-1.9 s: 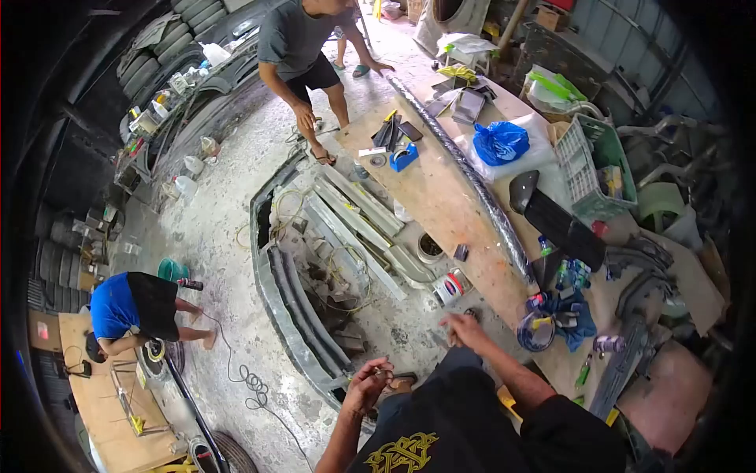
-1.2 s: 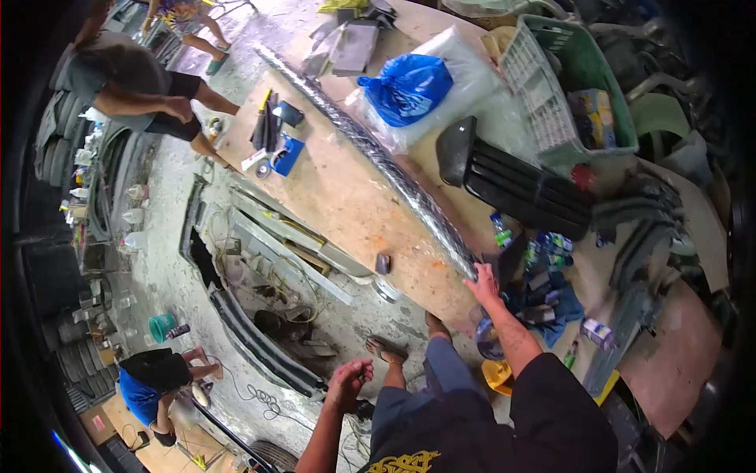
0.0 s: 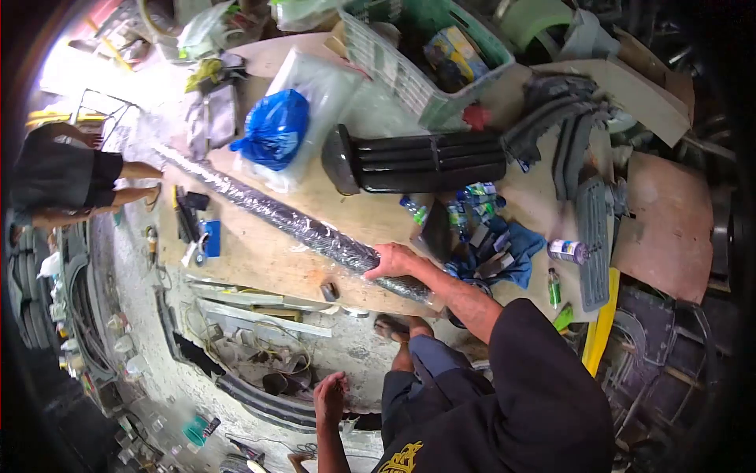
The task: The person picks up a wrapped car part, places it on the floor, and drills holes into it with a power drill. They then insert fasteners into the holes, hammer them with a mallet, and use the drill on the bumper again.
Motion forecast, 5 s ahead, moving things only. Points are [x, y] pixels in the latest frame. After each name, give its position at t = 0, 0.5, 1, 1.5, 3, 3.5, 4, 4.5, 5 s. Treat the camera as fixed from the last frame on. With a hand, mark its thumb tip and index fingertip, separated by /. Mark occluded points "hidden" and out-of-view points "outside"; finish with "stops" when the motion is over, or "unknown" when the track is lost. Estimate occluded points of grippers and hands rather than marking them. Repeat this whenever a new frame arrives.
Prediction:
long plastic-wrapped car part: [289, 221] [226, 268] [263, 242] [429, 142] [443, 146] [337, 164] [337, 164] hidden hidden
left hand: [331, 378]/[341, 373] [261, 283]/[289, 279] [309, 269]/[325, 257] [476, 179]/[489, 177] [433, 333]/[442, 340] [401, 384]/[410, 386] [426, 468]/[429, 465] [459, 454]/[457, 453] [472, 423]/[472, 422]
right hand: [369, 277]/[377, 256] [318, 327]/[330, 309] [396, 356]/[404, 317] [545, 255]/[546, 228] [520, 211]/[522, 189] [502, 249]/[505, 246] [429, 390]/[435, 381] [323, 436]/[323, 428] [324, 465]/[321, 458]

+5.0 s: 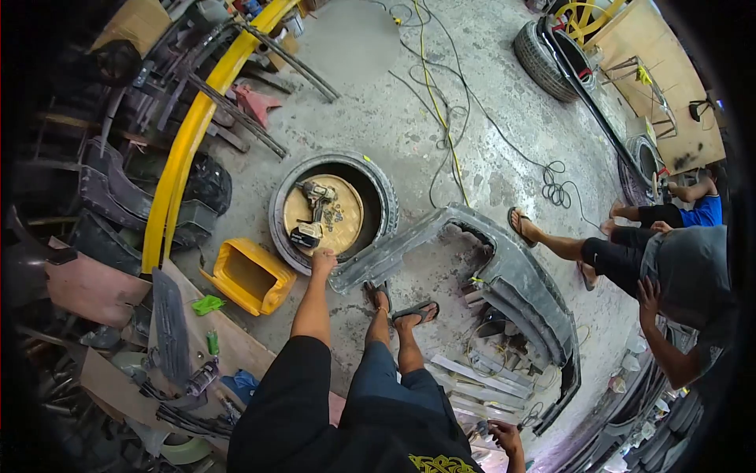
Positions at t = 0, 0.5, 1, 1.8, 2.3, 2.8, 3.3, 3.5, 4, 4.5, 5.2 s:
cordless power drill: [314, 210] [314, 210] [314, 210] [314, 210] [310, 210] [319, 234] [544, 355] [567, 359] [566, 301] [541, 267] [534, 273]
small metal wrench: hidden [494, 415] hidden hidden hidden hidden hidden hidden hidden [525, 324] [531, 308]
left hand: [331, 256]/[332, 250] [322, 320]/[326, 327] [329, 294]/[332, 296] [305, 235]/[292, 223] [322, 210]/[305, 195] [343, 230]/[340, 236] [565, 384]/[558, 381] [585, 387]/[579, 383] [584, 325]/[582, 316] [553, 285]/[553, 280] [541, 288]/[542, 286]
right hand: [491, 428]/[489, 425] [487, 417]/[491, 412] [510, 398]/[509, 395] [480, 416]/[483, 416] [471, 405]/[473, 409] [465, 420]/[467, 419] [500, 431]/[500, 430] [514, 429]/[515, 428] [545, 382]/[542, 383] [529, 323]/[527, 321] [532, 307]/[530, 307]

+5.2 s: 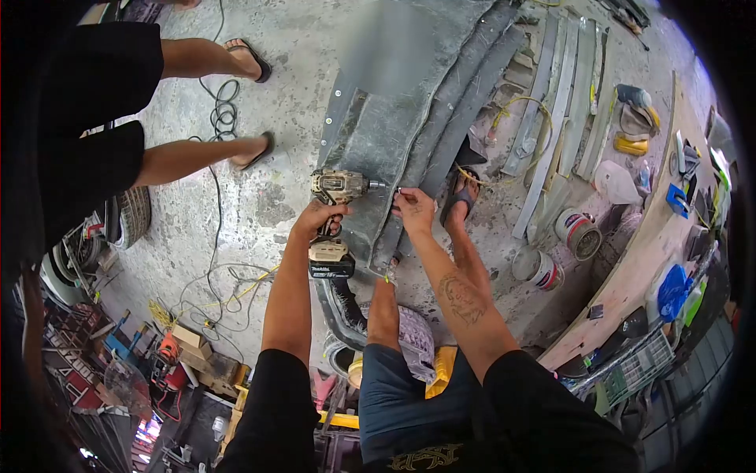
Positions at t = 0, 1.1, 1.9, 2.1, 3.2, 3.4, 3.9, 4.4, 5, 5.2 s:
cordless power drill: [334, 207] [340, 199] [327, 203] [324, 208] [417, 471] outside [434, 466] [475, 428] [493, 416] [493, 410]
small metal wrench: [399, 193] [402, 198] [416, 203] [423, 206] hidden hidden hidden hidden hidden hidden
left hand: [349, 211]/[345, 209] [352, 204]/[348, 207] [343, 204]/[346, 205] [341, 208]/[339, 211] [433, 464]/[427, 457] outside/[419, 470] [440, 456]/[445, 453] [483, 421]/[482, 418] [490, 406]/[497, 412] [485, 398]/[495, 398]
right hand: [397, 196]/[398, 193] [398, 212]/[403, 192] [409, 208]/[417, 187] [410, 203]/[417, 192] [406, 423]/[410, 430] [389, 443]/[398, 447] [383, 412]/[394, 409] [380, 381]/[382, 374] [429, 387]/[440, 381] [433, 393]/[443, 386]

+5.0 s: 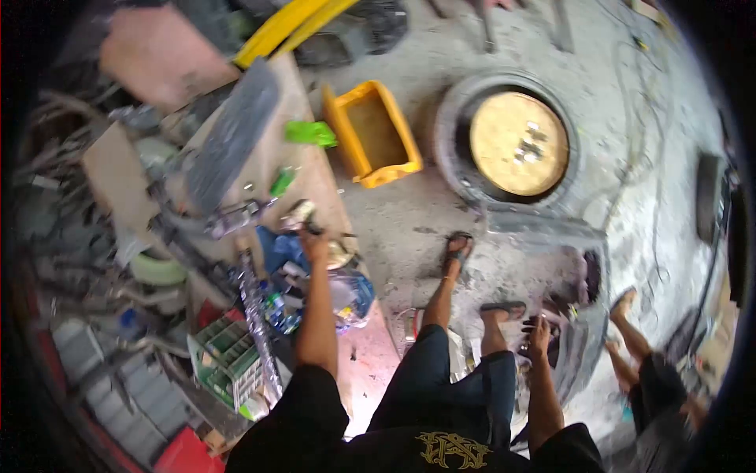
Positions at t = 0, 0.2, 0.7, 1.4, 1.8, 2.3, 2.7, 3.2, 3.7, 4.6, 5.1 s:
small metal wrench: hidden hidden [556, 365] [572, 375] [575, 375] [575, 380] [574, 378] [573, 383] [582, 376] [596, 362] [587, 371]
left hand: [327, 226]/[298, 223] [342, 219]/[316, 218] [401, 223]/[400, 216] [587, 369]/[587, 367] [586, 368]/[584, 365] [584, 371]/[583, 369] [578, 380]/[579, 378] [572, 386]/[571, 382] [597, 374]/[595, 369] [598, 364]/[596, 362] [588, 370]/[586, 368]
right hand: [541, 314]/[530, 319] [544, 329]/[534, 333] [555, 368]/[555, 365] [578, 373]/[576, 369] [579, 373]/[579, 369] [582, 376]/[578, 371] [581, 376]/[576, 372] [572, 386]/[571, 380] [580, 376]/[579, 369] stops

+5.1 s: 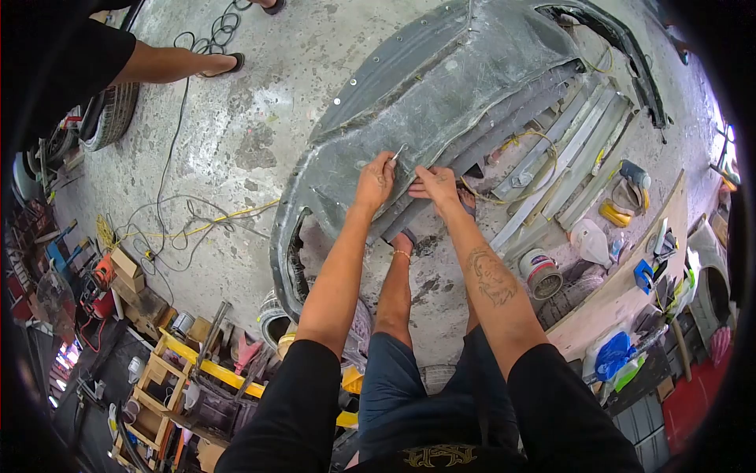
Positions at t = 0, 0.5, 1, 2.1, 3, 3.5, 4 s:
small metal wrench: [397, 154] [385, 156] hidden [397, 161] [404, 159] [379, 166] [379, 422]
left hand: [393, 161]/[395, 163] [391, 165]/[393, 164] [398, 170]/[397, 167] [408, 171]/[403, 173] [410, 171]/[399, 173] [390, 178]/[385, 181] [392, 432]/[388, 427]
right hand: [417, 166]/[416, 175] [416, 167]/[415, 174] [417, 167]/[416, 174] [428, 188]/[421, 190] [489, 241]/[485, 240] [486, 249]/[481, 249] [569, 275]/[562, 272]

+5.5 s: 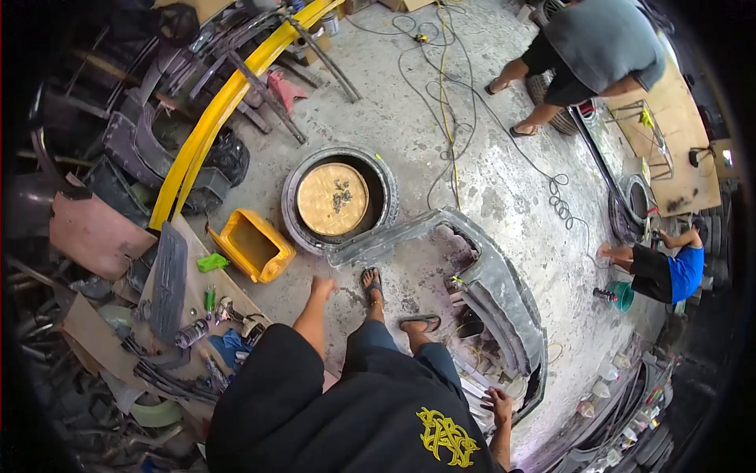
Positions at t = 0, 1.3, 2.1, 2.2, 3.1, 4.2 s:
small metal wrench: hidden hidden [390, 113] [384, 100] outside outside
left hand: [336, 282]/[335, 284] [354, 301]/[352, 305] [393, 113]/[389, 120] [387, 101]/[383, 108] outside outside
right hand: [491, 391]/[488, 391] [508, 363]/[503, 362] [507, 161]/[502, 165] [502, 118]/[496, 121] outside outside

